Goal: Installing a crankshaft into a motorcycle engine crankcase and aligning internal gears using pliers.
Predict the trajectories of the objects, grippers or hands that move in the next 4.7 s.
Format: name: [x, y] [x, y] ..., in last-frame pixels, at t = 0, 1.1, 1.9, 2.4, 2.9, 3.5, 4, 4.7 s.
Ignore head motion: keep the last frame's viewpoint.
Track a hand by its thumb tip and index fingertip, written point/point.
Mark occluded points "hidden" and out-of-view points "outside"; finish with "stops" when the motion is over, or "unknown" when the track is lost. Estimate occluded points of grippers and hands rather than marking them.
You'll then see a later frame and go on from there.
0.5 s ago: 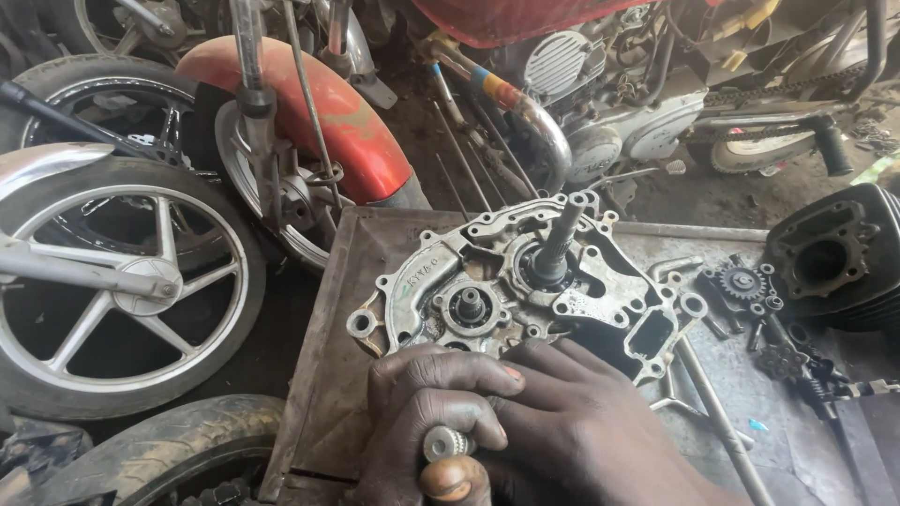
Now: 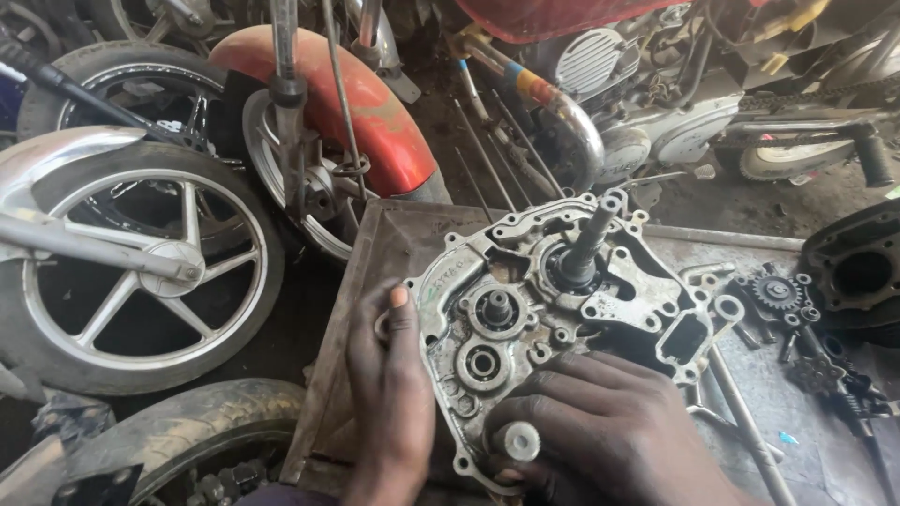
silver engine crankcase with shafts: [551, 330] [544, 347] [540, 339] [547, 328] [548, 328] [553, 328] [549, 327] [522, 326]
left hand: [396, 296]/[408, 282] [380, 320]/[399, 369] [386, 319]/[413, 360] [396, 313]/[423, 300] [402, 308]/[429, 299] [417, 303]/[430, 297] [400, 328]/[376, 284] [515, 421]/[516, 451]
right hand: [504, 456]/[492, 424] [482, 485]/[470, 449] [487, 474]/[478, 442] [496, 434]/[492, 428] [502, 438]/[493, 432] [521, 438]/[506, 437] [516, 446]/[508, 432] [675, 275]/[652, 278]

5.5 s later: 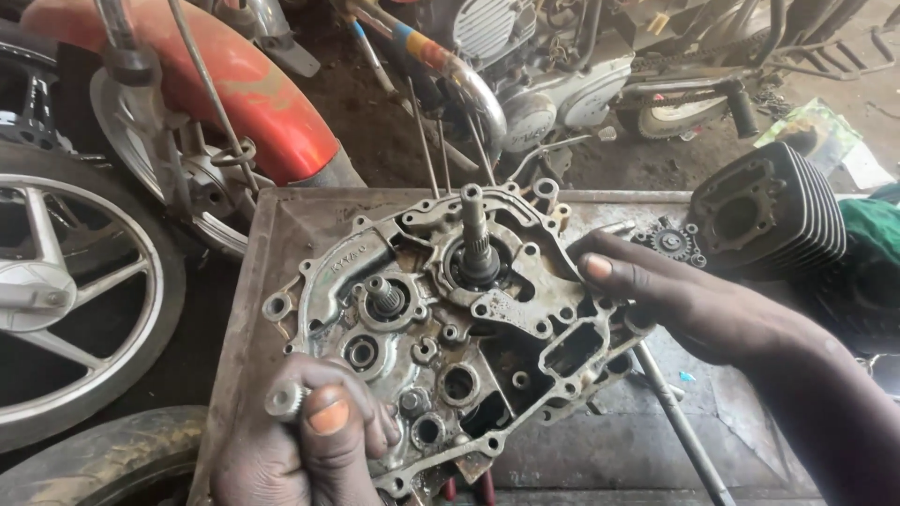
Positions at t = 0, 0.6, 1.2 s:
left hand: [328, 388]/[371, 432] [345, 413]/[350, 450] [316, 409]/[358, 437]
right hand: [598, 268]/[591, 233] [575, 254]/[567, 238] [584, 201]/[536, 243]

